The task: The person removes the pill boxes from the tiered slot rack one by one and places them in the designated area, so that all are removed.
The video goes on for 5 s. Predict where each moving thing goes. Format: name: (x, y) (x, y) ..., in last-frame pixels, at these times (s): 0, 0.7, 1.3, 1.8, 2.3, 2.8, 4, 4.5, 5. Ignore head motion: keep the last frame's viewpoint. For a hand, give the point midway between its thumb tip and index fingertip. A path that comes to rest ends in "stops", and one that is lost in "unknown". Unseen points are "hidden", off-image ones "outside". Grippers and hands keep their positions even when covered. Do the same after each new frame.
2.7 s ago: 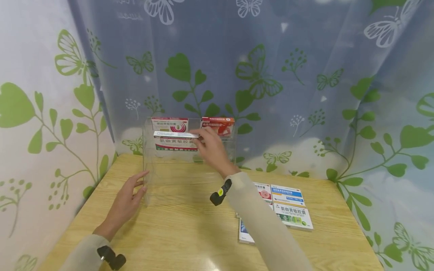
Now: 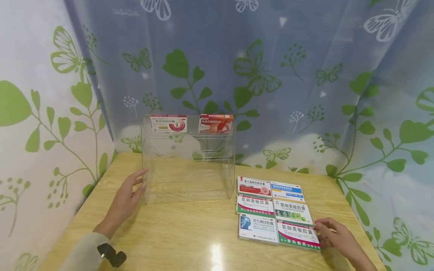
red and orange pill box: (216, 124) (216, 124) (216, 124) (216, 124) (214, 124) (216, 112) (264, 222) (260, 253) (259, 256)
right hand: (310, 217) (297, 192) (265, 143) (239, 121) (223, 119) (230, 109) (273, 209) (271, 237) (268, 238)

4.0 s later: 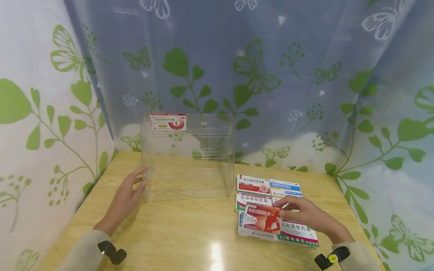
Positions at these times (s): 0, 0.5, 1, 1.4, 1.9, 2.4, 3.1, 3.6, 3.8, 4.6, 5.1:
red and orange pill box: (262, 219) (259, 250) (258, 253) (257, 252) stops
right hand: (272, 206) (269, 234) (267, 236) (266, 235) (265, 223) (263, 176) (230, 128) (202, 118) (188, 114) (179, 121) (181, 121)

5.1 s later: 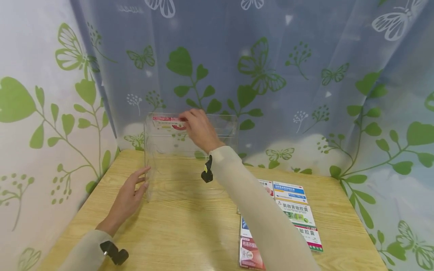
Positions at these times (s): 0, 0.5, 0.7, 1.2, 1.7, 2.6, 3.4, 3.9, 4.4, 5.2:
red and orange pill box: (252, 254) (252, 254) (252, 254) (252, 254) (252, 254) (252, 254) (252, 254) (252, 254) (260, 255) (264, 256)
white pill box with red concentric arcs: (171, 123) (181, 111) (192, 110) (237, 135) (279, 175) (309, 259) (303, 260) (308, 259) stops
right hand: (184, 121) (195, 107) (207, 107) (251, 131) (289, 169) (315, 243) (311, 255) (295, 234) (268, 228) (272, 231)

